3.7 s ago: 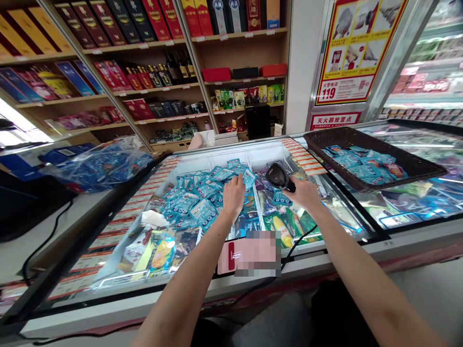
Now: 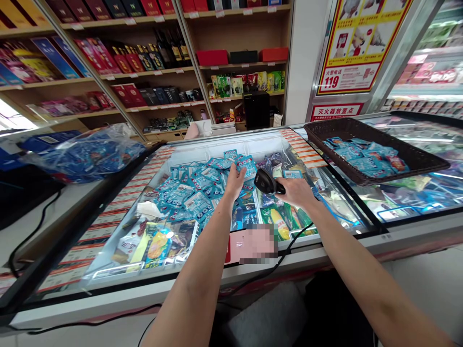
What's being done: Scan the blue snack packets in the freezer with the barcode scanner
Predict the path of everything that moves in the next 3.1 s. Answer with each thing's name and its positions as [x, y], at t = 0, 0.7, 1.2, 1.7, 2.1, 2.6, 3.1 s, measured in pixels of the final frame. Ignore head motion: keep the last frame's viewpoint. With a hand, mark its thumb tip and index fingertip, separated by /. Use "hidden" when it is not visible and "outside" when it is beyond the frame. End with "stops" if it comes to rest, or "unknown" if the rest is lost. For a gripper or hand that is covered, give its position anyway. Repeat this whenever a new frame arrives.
black handheld barcode scanner: [267, 182] [270, 177] [275, 171] [279, 167] [284, 164] [285, 162] [281, 165]
blue snack packet: [282, 188] [282, 188] [282, 188] [282, 188] [282, 188] [284, 184] [259, 169]
right hand: [277, 193]/[278, 184] [279, 189]/[281, 181] [282, 184]/[285, 177] [285, 181]/[290, 174] [288, 176]/[294, 171] [289, 175]/[295, 170] [287, 179]/[291, 172]

